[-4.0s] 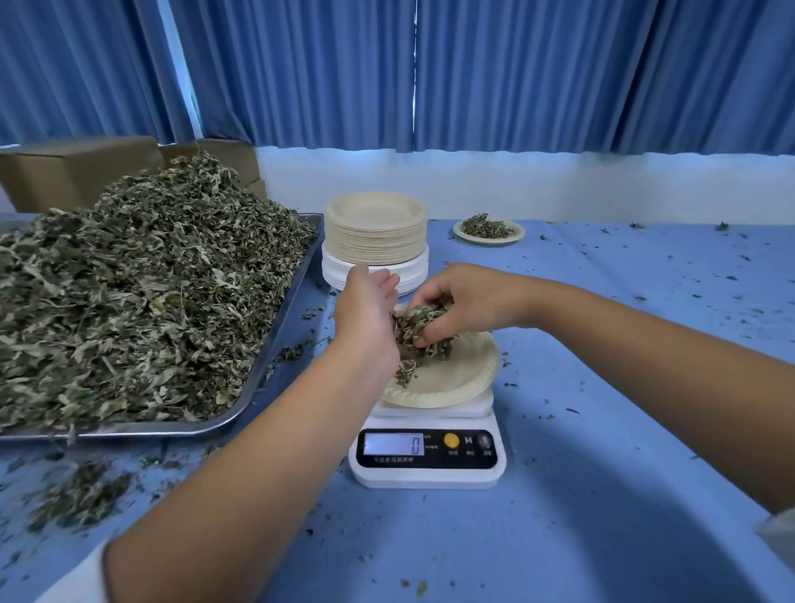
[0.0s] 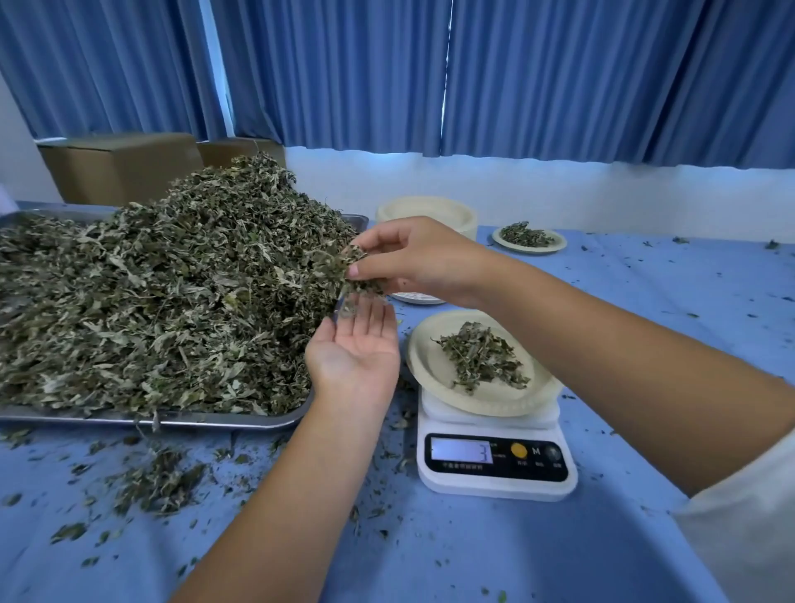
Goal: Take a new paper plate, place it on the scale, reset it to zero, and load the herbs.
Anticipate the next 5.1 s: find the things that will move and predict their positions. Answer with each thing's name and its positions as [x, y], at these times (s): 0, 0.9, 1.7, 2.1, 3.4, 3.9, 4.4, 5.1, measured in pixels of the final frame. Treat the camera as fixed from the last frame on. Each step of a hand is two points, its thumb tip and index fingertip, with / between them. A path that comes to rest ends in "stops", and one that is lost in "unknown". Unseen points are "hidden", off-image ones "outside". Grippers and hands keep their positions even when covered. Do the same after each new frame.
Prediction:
bunch of dried herbs: [353, 270] [475, 341] hidden hidden hidden hidden hidden hidden
bunch of dried herbs: hidden hidden hidden hidden hidden [282, 317] [360, 267] [483, 361]
left hand: [335, 314]/[363, 290] [371, 291]/[403, 274] [362, 300]/[392, 282] [350, 301]/[379, 279] unknown
right hand: [350, 277]/[347, 260] [468, 347]/[476, 330] [465, 326]/[462, 325] [466, 301]/[464, 303] [296, 373]/[290, 348] [274, 321]/[267, 300] [344, 270]/[345, 257] [467, 387]/[471, 365]

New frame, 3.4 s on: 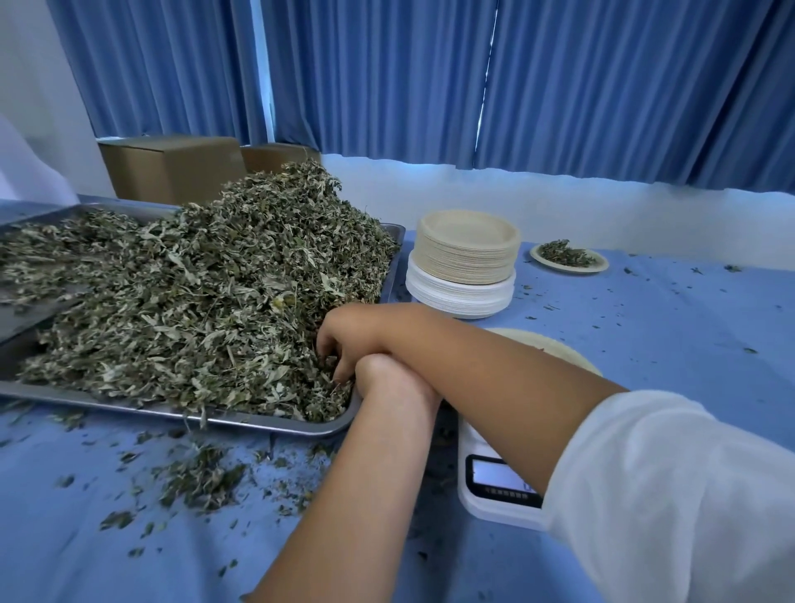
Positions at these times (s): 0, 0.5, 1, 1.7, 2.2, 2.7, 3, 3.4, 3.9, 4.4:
beige paper plate: [532, 352] [532, 352] [532, 352] [532, 352] [532, 352] [532, 352] [532, 352] [532, 352] [532, 352] [544, 383]
bunch of dried herbs: hidden [325, 322] [410, 278] [531, 384] [531, 382] hidden hidden hidden hidden hidden
right hand: [334, 379]/[328, 353] [318, 326]/[310, 304] [395, 281]/[395, 268] [514, 409]/[519, 387] [524, 394]/[519, 393] [519, 365]/[520, 363] [531, 346]/[527, 344] [534, 341]/[527, 336] [569, 340]/[569, 340] [582, 359]/[602, 378]

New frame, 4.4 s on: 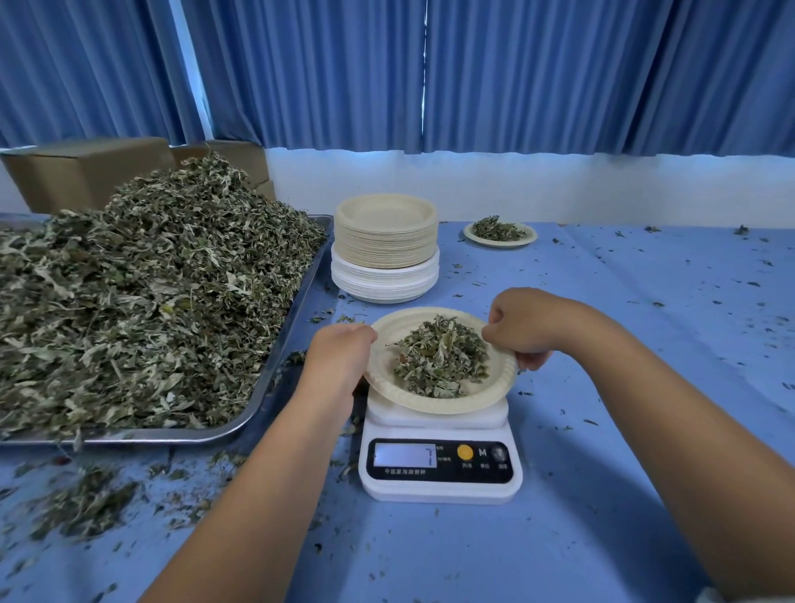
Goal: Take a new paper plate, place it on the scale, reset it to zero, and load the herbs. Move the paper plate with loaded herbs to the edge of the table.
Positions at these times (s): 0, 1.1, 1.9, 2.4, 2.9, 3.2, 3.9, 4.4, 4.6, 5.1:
beige paper plate: [440, 359] [522, 275] [517, 265] stops
beige paper plate: [386, 213] [386, 213] [386, 213] [386, 213] [386, 213] [386, 213] [383, 210] [382, 190] [402, 197] [434, 265]
left hand: [373, 331]/[374, 327] [468, 263]/[475, 269] [469, 252]/[467, 262] [474, 260]/[472, 267] [428, 226]/[436, 241] [387, 219]/[389, 205] [367, 225]/[386, 226] [360, 222]/[379, 203] [382, 231]/[398, 216] [391, 317]/[413, 296]
right hand: [490, 331]/[507, 347] [566, 283]/[569, 279] [555, 267]/[556, 272] [549, 263]/[566, 263] [453, 224]/[455, 221] [407, 214]/[405, 203] [405, 221]/[394, 223] [424, 266]/[422, 277] [405, 320]/[404, 338] [500, 271]/[488, 280]

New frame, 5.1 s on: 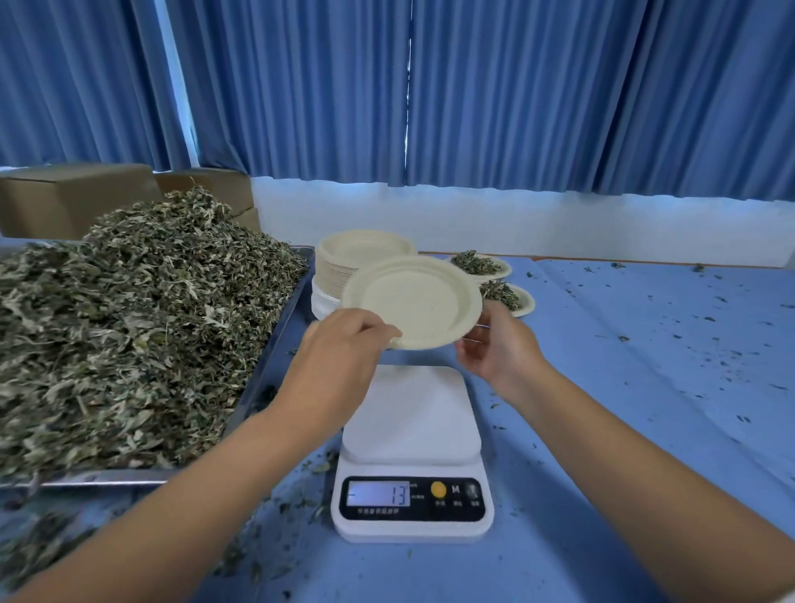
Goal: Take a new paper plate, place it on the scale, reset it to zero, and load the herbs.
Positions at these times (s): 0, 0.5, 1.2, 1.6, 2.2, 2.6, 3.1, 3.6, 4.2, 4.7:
beige paper plate: [411, 301] [420, 382] [412, 399] [412, 399] [408, 406] stops
bunch of dried herbs: hidden hidden hidden hidden hidden hidden hidden [219, 339] [225, 341] [228, 313]
left hand: [368, 352]/[389, 332] [365, 410]/[393, 414] [331, 377]/[351, 365] [330, 373]/[348, 361] [325, 371]/[345, 360] [316, 363]/[336, 348] [291, 356]/[313, 341] [282, 372]/[303, 362] [278, 374]/[304, 360] [274, 368]/[313, 353]
right hand: [473, 307]/[462, 317] [469, 361]/[453, 346] [476, 358]/[471, 370] [478, 357]/[491, 371] [510, 387]/[539, 400] [486, 360]/[506, 386] [312, 331]/[321, 348] [206, 361]/[197, 319] [217, 356]/[210, 335] [208, 325]/[208, 302]

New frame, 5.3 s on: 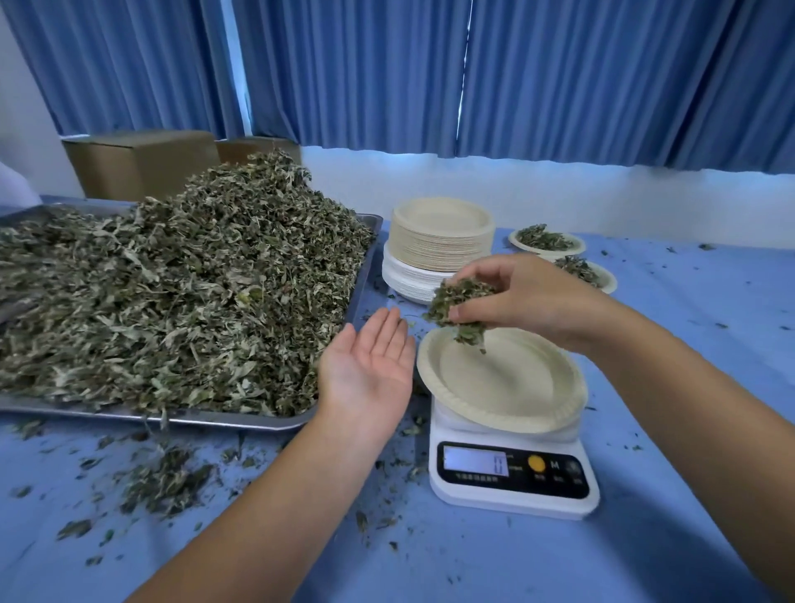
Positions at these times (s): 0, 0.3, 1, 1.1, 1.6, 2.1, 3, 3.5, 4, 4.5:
bunch of dried herbs: [461, 308] [483, 354] [481, 377] stops
bunch of dried herbs: hidden hidden hidden hidden hidden hidden [307, 353] [305, 322] [378, 288] [478, 342]
left hand: [356, 322]/[395, 314] [355, 325]/[393, 315] [358, 324]/[393, 317] [358, 324]/[394, 318] [359, 327]/[394, 319] [362, 332]/[398, 325] [370, 346]/[386, 327] [359, 337]/[400, 326] stops
right hand: [446, 315]/[443, 293] [471, 359]/[461, 339] [476, 354]/[461, 359] [473, 360]/[460, 361] [464, 324]/[459, 331] [451, 313]/[444, 319] [307, 372]/[292, 350] [299, 321]/[281, 316] [378, 294]/[362, 276] [469, 344]/[460, 336]

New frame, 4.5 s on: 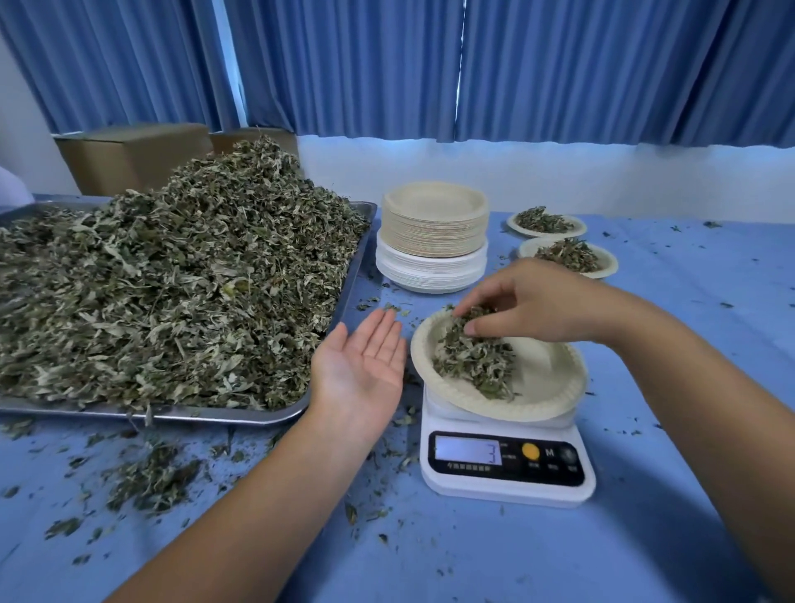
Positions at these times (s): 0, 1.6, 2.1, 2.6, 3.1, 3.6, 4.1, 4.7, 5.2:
bunch of dried herbs: hidden hidden hidden [290, 334] [285, 294] [355, 262] [490, 327] [500, 354] hidden
right hand: [460, 331]/[451, 323] [419, 309]/[407, 312] [278, 380]/[284, 319] [283, 349]/[277, 324] [263, 291]/[259, 273] [342, 255]/[329, 238] [473, 322]/[464, 312] [492, 345]/[494, 345] [489, 313]/[494, 315]

